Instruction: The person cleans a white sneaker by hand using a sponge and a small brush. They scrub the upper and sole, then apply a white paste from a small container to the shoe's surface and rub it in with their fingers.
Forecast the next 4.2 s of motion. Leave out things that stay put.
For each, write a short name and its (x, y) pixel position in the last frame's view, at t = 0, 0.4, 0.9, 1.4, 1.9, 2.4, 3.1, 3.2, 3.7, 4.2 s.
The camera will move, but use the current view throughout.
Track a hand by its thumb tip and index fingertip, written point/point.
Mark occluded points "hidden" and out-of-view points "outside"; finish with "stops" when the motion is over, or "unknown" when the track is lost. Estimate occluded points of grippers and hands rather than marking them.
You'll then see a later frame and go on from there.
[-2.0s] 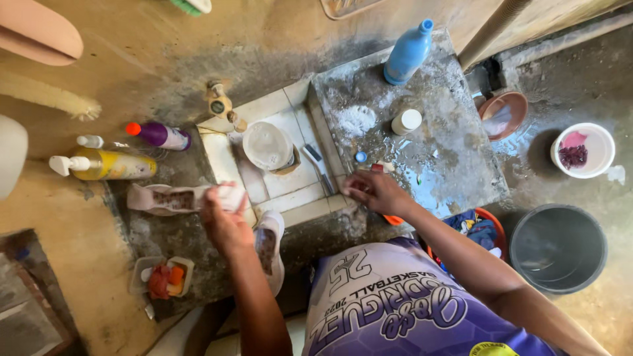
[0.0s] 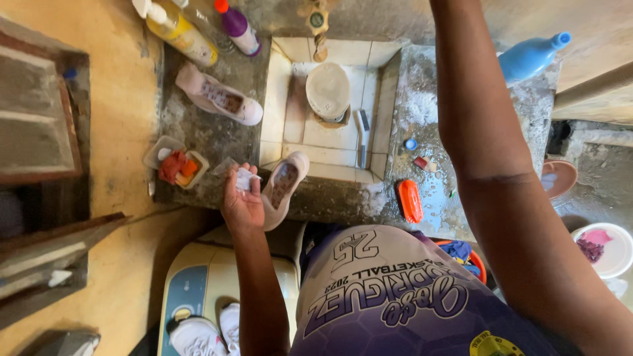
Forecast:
small clear plastic packet of white cleaner: (241, 179) (274, 166) (335, 169) (350, 171) (343, 170) (360, 191) (345, 152) (343, 147) (360, 140) (362, 142)
yellow-handled scissors: hidden hidden (339, 148) (370, 153) (375, 153) (390, 206) (394, 186) (401, 185) (392, 170) (395, 170)
left hand: (229, 175)/(235, 168) (264, 160)/(269, 152) (336, 160)/(340, 159) (355, 168)/(359, 166) (349, 166)/(349, 166) (365, 194)/(363, 188) (352, 156)/(352, 144) (350, 151)/(346, 137) (366, 149)/(355, 131) (372, 150)/(361, 127)

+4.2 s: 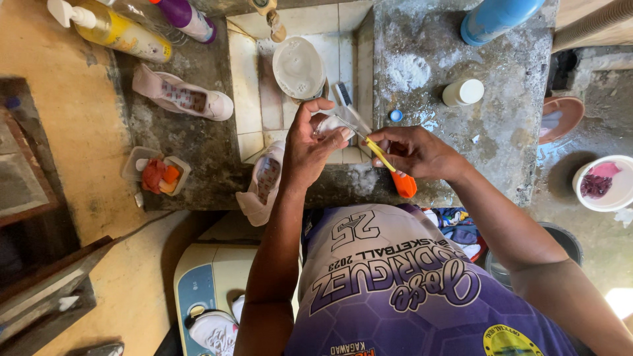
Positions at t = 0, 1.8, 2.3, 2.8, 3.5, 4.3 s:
small clear plastic packet of white cleaner: (334, 123) (285, 126) (348, 154) (342, 152) (333, 147) (338, 129)
white sneaker: (263, 183) (263, 183) (263, 183) (263, 183) (263, 183) (299, 164)
left hand: (345, 132)/(331, 105) (272, 133)/(279, 127) (341, 143)/(346, 140) (339, 143)/(337, 140) (323, 146)/(317, 125) (292, 162)/(290, 143)
right hand: (376, 164)/(366, 141) outside (356, 144)/(336, 138) (344, 160)/(341, 149) (343, 143)/(338, 143) (348, 130)/(344, 123)

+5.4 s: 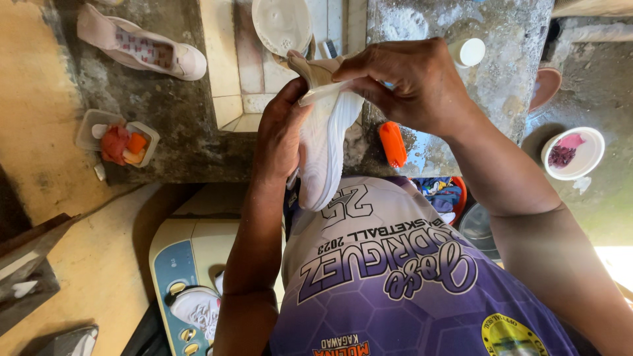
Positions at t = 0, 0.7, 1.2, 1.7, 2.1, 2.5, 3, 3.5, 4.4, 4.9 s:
small clear plastic packet of white cleaner: (324, 88) (326, 87) (327, 89) (328, 88) (330, 82) (330, 86) (320, 103) (323, 99) hidden hidden
white sneaker: (324, 133) (326, 131) (323, 130) (330, 127) (327, 125) (327, 124) (319, 131) (327, 129) (349, 131) (341, 142)
left hand: (308, 97)/(322, 80) (309, 99)/(323, 85) (306, 102)/(320, 83) (306, 98)/(321, 83) (307, 100)/(321, 81) (303, 97)/(320, 80) (306, 94)/(322, 78) (306, 91)/(323, 74) (292, 104)/(300, 88) (285, 113)/(294, 94)
right hand: (344, 87)/(345, 78) (350, 85)/(349, 78) (351, 85)/(353, 78) (353, 84)/(351, 71) (351, 85)/(354, 75) (347, 90)/(349, 81) (336, 108)/(337, 95) (341, 101)/(340, 88) unknown

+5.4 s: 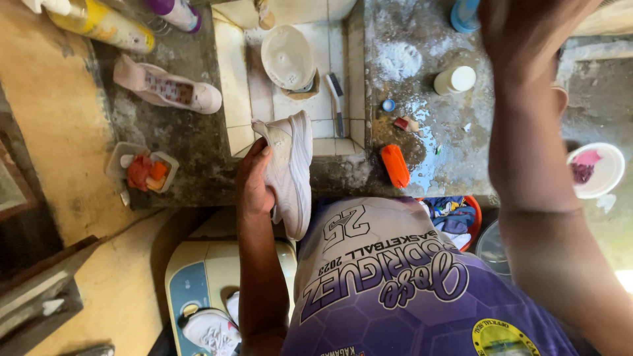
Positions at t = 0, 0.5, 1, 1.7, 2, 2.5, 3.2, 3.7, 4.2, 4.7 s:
white sneaker: (290, 170) (280, 172) (294, 172) (317, 159) (316, 157) (317, 157) (316, 155) (321, 157) (323, 156) (329, 155)
left hand: (265, 150)/(274, 133) (257, 158)/(267, 140) (274, 151)/(284, 138) (303, 128)/(314, 117) (300, 125)/(310, 115) (298, 125)/(308, 114) (302, 126)/(312, 115) (308, 130)/(320, 118) (310, 130)/(325, 120) (315, 135)/(334, 125)
right hand: (504, 2)/outside (290, 76)/(284, 64) (314, 104)/(295, 89) (347, 147)/(328, 118) (344, 159)/(324, 130) (341, 168)/(323, 135) (352, 158)/(331, 127) (361, 149)/(339, 120) (371, 141)/(345, 113) (379, 134)/(349, 105)

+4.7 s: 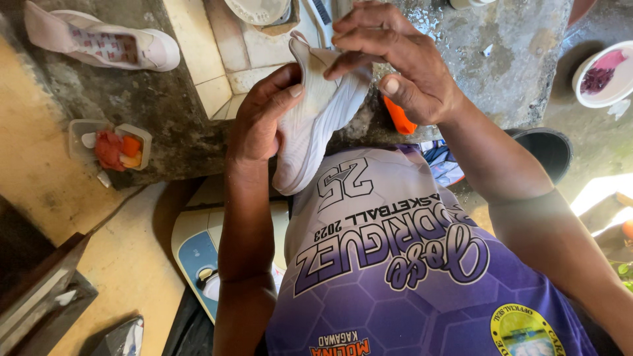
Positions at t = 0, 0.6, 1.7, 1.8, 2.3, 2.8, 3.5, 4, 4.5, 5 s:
white sneaker: (315, 113) (310, 119) (313, 121) (310, 114) (307, 110) (305, 112) (303, 111) (301, 108) stops
left hand: (295, 90)/(318, 71) (297, 93)/(319, 83) (296, 101)/(318, 89) (294, 97)/(316, 86) (284, 84)/(303, 62) (284, 81)/(299, 63) (276, 74)/(295, 59) (250, 60)/(307, 53) (263, 73)/(294, 57) (264, 75)/(293, 62)
right hand: (378, 86)/(334, 45) (357, 130)/(322, 91) (373, 114)/(330, 78) (379, 107)/(334, 71) (366, 119)/(331, 75) (345, 136)/(312, 98) (337, 132)/(303, 94) (325, 143)/(290, 106) (348, 112)/(316, 70) (333, 138)/(303, 107)

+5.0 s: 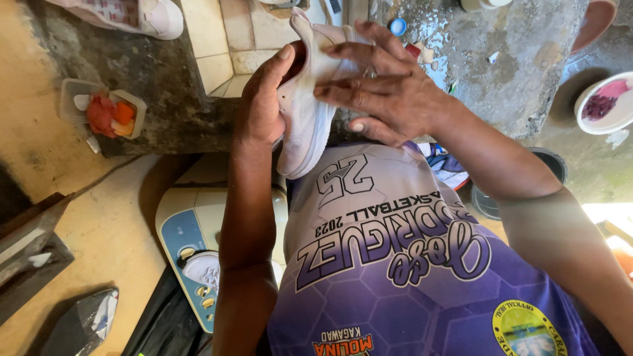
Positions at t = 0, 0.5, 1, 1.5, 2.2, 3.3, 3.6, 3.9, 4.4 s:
white sneaker: (313, 94) (308, 97) (316, 99) (307, 102) (307, 105) (309, 105) (306, 106) stops
left hand: (283, 52)/(313, 43) (279, 57)/(310, 47) (284, 61)/(313, 53) (279, 59)/(308, 52) (280, 58)/(306, 51) (283, 88)/(293, 72) (287, 100)/(293, 88) (278, 85)/(292, 68) (279, 82)/(295, 63)
right hand: (351, 125)/(322, 89) (353, 122)/(323, 87) (370, 86)/(334, 46) (355, 121)/(322, 89) (342, 112)/(310, 75) (363, 86)/(328, 42) (359, 101)/(322, 64) (358, 97)/(324, 60) (354, 108)/(318, 69)

